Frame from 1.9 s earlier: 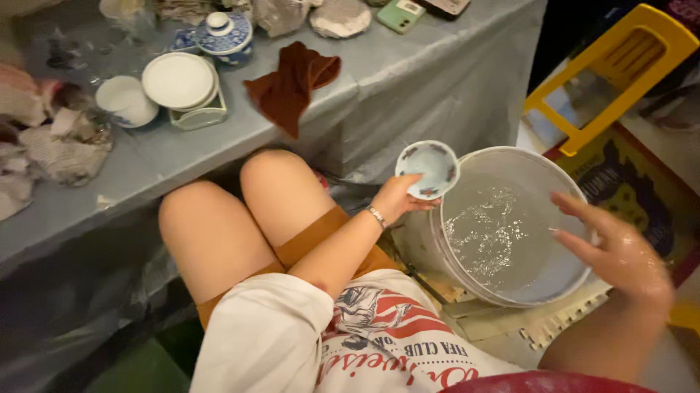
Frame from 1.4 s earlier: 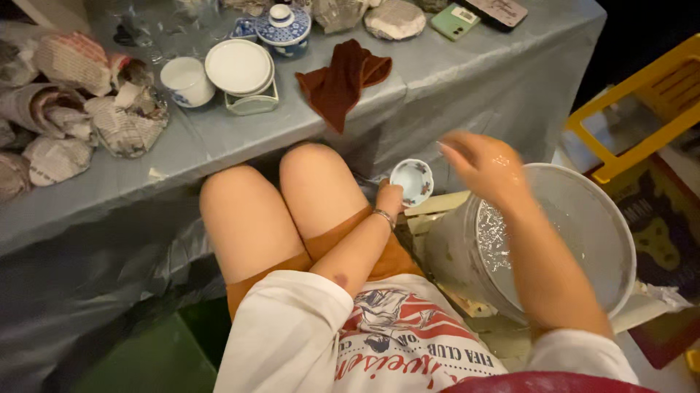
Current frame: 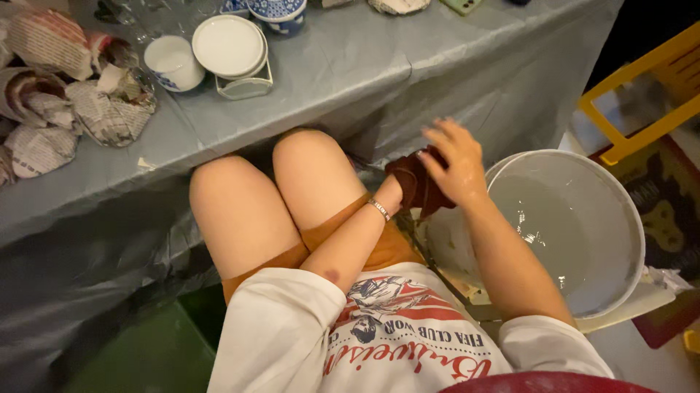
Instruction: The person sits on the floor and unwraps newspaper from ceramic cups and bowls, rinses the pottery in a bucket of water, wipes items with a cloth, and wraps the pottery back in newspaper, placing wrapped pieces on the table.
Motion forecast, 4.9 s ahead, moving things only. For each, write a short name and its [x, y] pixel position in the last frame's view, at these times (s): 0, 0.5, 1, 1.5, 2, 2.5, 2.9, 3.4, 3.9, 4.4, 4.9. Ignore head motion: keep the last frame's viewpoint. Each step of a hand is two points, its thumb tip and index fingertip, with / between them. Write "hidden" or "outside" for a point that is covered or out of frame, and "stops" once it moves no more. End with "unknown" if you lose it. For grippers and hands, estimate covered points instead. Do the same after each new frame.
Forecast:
small pale blue floral bowl: hidden hidden hidden hidden hidden hidden [392, 184] [416, 169] [401, 177] [426, 180] [403, 166]
dark brown cloth: [421, 181] [418, 172] [416, 168] [417, 182] [408, 159] [426, 175] [391, 166] [403, 175] [402, 176] [405, 178] [386, 168]
left hand: [420, 161]/[436, 158] [400, 159]/[417, 156] [411, 165]/[416, 162] [391, 153]/[411, 142] [378, 151]/[402, 147] [407, 157]/[416, 155] [373, 150]/[403, 148] [384, 151]/[400, 143] [381, 149]/[393, 148] [404, 166]/[413, 158] [376, 136]/[387, 142]
right hand: [419, 157]/[423, 131] [463, 136]/[458, 134] [438, 153]/[446, 131] [422, 161]/[431, 144] [381, 204]/[399, 163] [423, 169]/[421, 168] [387, 212]/[387, 173] [415, 160]/[405, 160] [417, 154]/[414, 158] [430, 141]/[423, 149] [408, 162]/[419, 139]

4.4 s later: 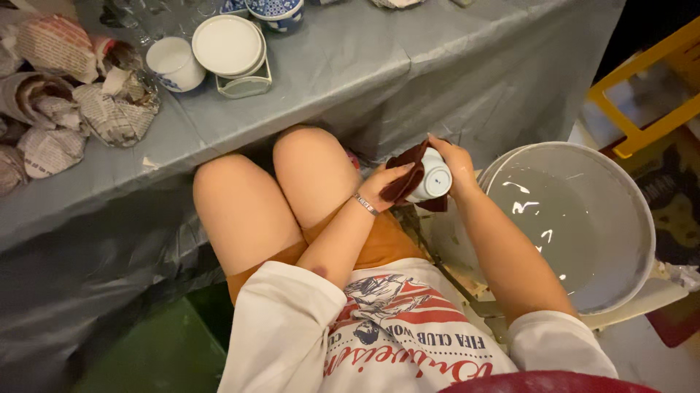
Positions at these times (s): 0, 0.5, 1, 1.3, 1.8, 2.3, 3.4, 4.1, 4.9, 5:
small pale blue floral bowl: [431, 177] [407, 163] [411, 160] [423, 131] [400, 34] [344, 21] stops
dark brown cloth: [409, 175] [390, 165] [386, 157] [401, 161] [413, 169] [405, 163] [414, 3] [403, 20] stops
crumpled newspaper wrapping: hidden hidden hidden hidden hidden outside outside outside [365, 44] [358, 120]
left hand: [408, 163]/[417, 155] [380, 133]/[391, 139] [375, 132]/[384, 132] [384, 136]/[401, 138] [408, 143]/[422, 147] [396, 139]/[412, 143] [268, 84]/[281, 89] [334, 83]/[337, 81] [304, 104]/[295, 74] [321, 140]/[303, 96]
right hand: [435, 137]/[428, 145] [412, 158]/[423, 135] [429, 151]/[421, 150] [423, 157]/[426, 149] [396, 81]/[401, 73] [370, 68]/[368, 26] outside outside [389, 81]/[377, 77] [384, 148]/[369, 139]

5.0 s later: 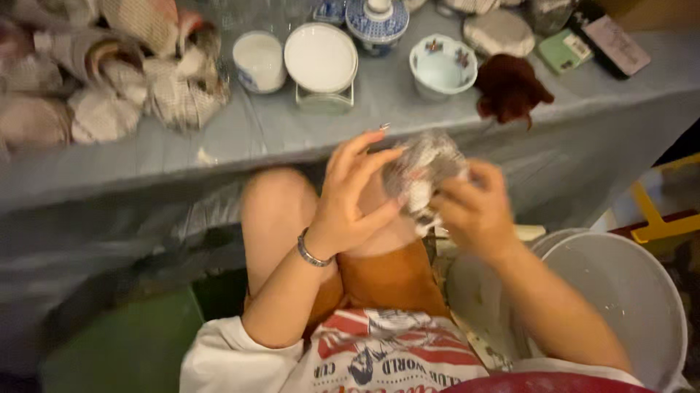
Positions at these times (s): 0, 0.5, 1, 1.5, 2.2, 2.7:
crumpled newspaper wrapping: [424, 175] [388, 214] [393, 222] [389, 207] [401, 217] [403, 212]
small clear glass cup: hidden hidden hidden [391, 213] [391, 224] [390, 230]
left hand: [395, 201]/[392, 155] [373, 215]/[376, 182] [376, 214]/[385, 188] [348, 196]/[351, 176] [384, 230]/[372, 213] [380, 211]/[374, 207]
right hand: [444, 211]/[434, 201] [402, 249]/[400, 209] [416, 214]/[410, 193] [429, 205]/[419, 200] [432, 201]/[417, 201] [431, 196]/[417, 193]

